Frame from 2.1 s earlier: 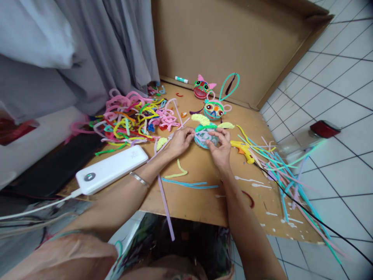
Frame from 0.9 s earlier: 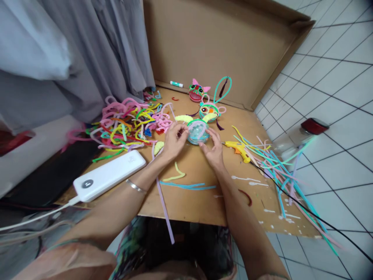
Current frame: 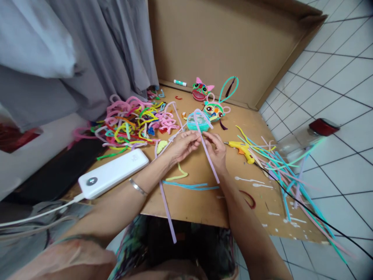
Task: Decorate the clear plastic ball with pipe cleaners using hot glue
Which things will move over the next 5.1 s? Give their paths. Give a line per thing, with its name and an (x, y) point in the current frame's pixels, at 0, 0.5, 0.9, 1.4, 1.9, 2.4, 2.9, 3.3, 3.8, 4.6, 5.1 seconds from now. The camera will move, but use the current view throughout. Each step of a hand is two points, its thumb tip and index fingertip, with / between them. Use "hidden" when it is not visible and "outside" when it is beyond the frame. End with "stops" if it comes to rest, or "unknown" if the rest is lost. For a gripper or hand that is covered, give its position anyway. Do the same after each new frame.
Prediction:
lilac pipe cleaner: (203, 142) (203, 141) (195, 133) (193, 138) (193, 139) (192, 137) (189, 134) (189, 135) (189, 138) stops
left hand: (203, 135)/(198, 138) (199, 144)/(198, 147) (190, 133)/(190, 137) (185, 123)/(182, 126) (183, 122)/(181, 125) (181, 123)/(181, 126) (179, 118)/(176, 120) (179, 117)/(175, 118) (179, 119)/(176, 120) stops
right hand: (205, 140)/(201, 133) (211, 137)/(208, 132) (208, 139)/(203, 143) (195, 150)/(194, 152) (195, 149)/(195, 152) (197, 145)/(194, 150) (195, 148)/(199, 155) (195, 148)/(198, 154) (195, 146)/(191, 152) (196, 145)/(191, 151) (194, 150)/(192, 153)

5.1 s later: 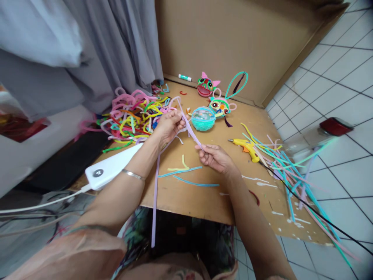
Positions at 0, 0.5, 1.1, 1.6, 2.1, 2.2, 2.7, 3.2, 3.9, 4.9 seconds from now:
lilac pipe cleaner: (192, 133) (190, 132) (190, 130) (197, 120) (195, 123) (196, 123) (194, 121) (196, 122) (195, 128) (192, 127)
left hand: (186, 114)/(181, 117) (184, 112)/(179, 118) (179, 115)/(181, 109) (211, 136)/(207, 137) (207, 134)/(202, 139) (208, 134)/(202, 139) (208, 134)/(203, 137) (209, 136)/(203, 141) (203, 124)/(198, 129) (184, 111)/(192, 106)
right hand: (198, 146)/(196, 149) (198, 147)/(199, 151) (198, 145)/(202, 150) (203, 140)/(205, 146) (206, 136)/(202, 146) (205, 137)/(203, 146) (201, 141)/(202, 145) (202, 143)/(201, 145) (205, 148)/(207, 154) (202, 150)/(207, 154)

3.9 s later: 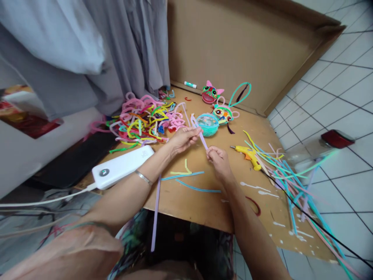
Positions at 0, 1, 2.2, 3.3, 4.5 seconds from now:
lilac pipe cleaner: (200, 134) (197, 133) (190, 148) (207, 139) hidden
red-handled scissors: (253, 205) (253, 205) (241, 204) (217, 154) (218, 154)
left hand: (207, 130)/(202, 135) (190, 117)/(197, 113) (202, 126)/(201, 130) (209, 134)/(203, 144) unknown
right hand: (208, 154)/(210, 159) (205, 155)/(210, 160) (247, 208)/(243, 202) (218, 148)/(208, 152) (218, 149)/(208, 153)

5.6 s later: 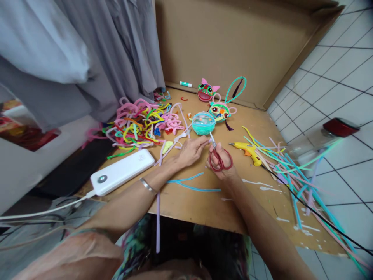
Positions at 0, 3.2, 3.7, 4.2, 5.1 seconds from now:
clear plastic ball with teal pipe cleaners and yellow ears: (203, 124) (212, 137) stops
lilac pipe cleaner: (212, 138) (228, 130) (231, 129) stops
red-handled scissors: (217, 156) (231, 166) stops
left hand: (206, 143)/(209, 147) (213, 138)/(207, 130) (213, 140)/(208, 127) (212, 141)/(203, 126) (213, 141)/(204, 125)
right hand: (217, 143)/(209, 152) (229, 139)/(223, 143) stops

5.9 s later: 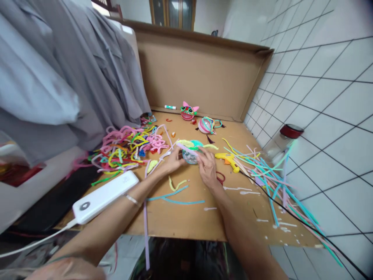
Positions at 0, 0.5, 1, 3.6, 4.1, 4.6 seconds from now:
decorated animal-face ball with green loop: (206, 125) (206, 125) (206, 126) hidden (195, 127) (196, 127)
right hand: (199, 157)/(192, 152) (201, 159)/(193, 157) (199, 160)/(192, 156) (197, 160)/(191, 159) (197, 161)/(191, 158) (196, 161)/(190, 156)

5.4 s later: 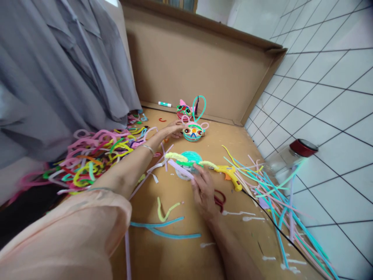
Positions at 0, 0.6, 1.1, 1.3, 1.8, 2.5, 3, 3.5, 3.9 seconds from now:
lilac pipe cleaner: (181, 169) (185, 166) (187, 164) (192, 162) (202, 158) (198, 157) (199, 156) (198, 158) (202, 157)
left hand: (190, 128)/(184, 124) (165, 147)/(167, 143) (185, 175)/(188, 172) (185, 175)/(190, 166) (183, 170)/(184, 164) (185, 164)/(181, 154) (184, 164)/(180, 153) (185, 164)/(179, 152) (187, 165)/(183, 153)
right hand: (194, 181)/(187, 176) (195, 179)/(188, 174) (197, 177)/(190, 171) (201, 178)/(192, 170) (207, 175)/(199, 173) (203, 171)/(197, 171) stops

